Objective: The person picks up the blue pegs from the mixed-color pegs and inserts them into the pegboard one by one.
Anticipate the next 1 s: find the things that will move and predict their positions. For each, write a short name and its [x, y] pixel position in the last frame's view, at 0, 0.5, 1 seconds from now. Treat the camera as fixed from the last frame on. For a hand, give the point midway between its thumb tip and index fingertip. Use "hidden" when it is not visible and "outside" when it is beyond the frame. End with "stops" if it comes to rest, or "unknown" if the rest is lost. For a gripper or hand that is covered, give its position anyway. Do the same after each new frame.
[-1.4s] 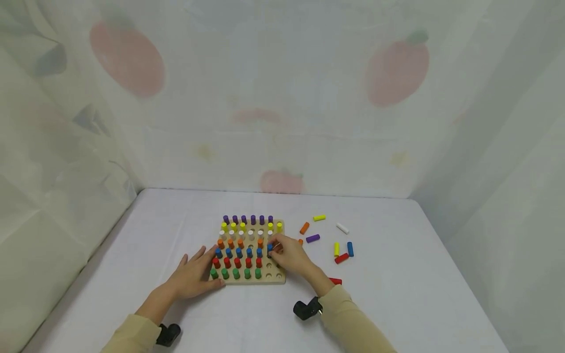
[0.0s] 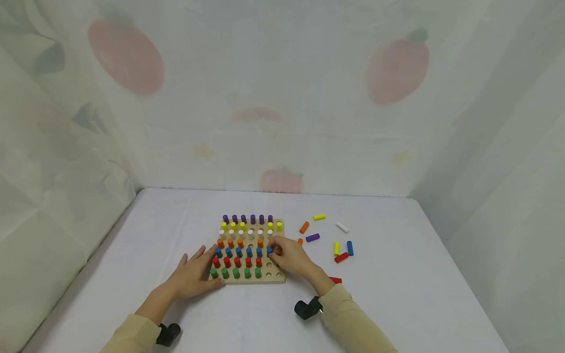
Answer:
right hand: [262, 253] [263, 251] [271, 245]

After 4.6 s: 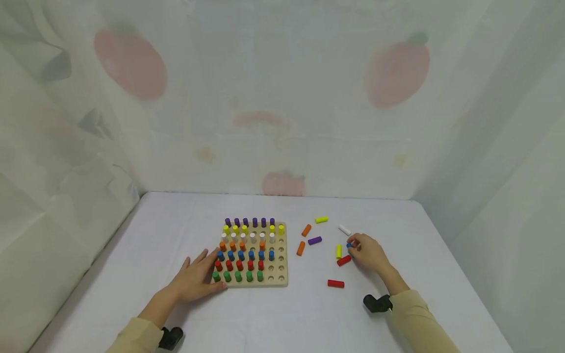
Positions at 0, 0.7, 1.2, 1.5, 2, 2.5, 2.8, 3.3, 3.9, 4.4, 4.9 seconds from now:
blue peg: [350, 248] [350, 248] [346, 241] [343, 238] [332, 236] [318, 236] [308, 240] [296, 246] [285, 250] [282, 252] [282, 254]
right hand: [344, 248] [343, 247] [339, 240] [335, 237] [324, 234] [310, 235] [300, 239] [288, 244] [279, 249] [274, 250] [274, 254]

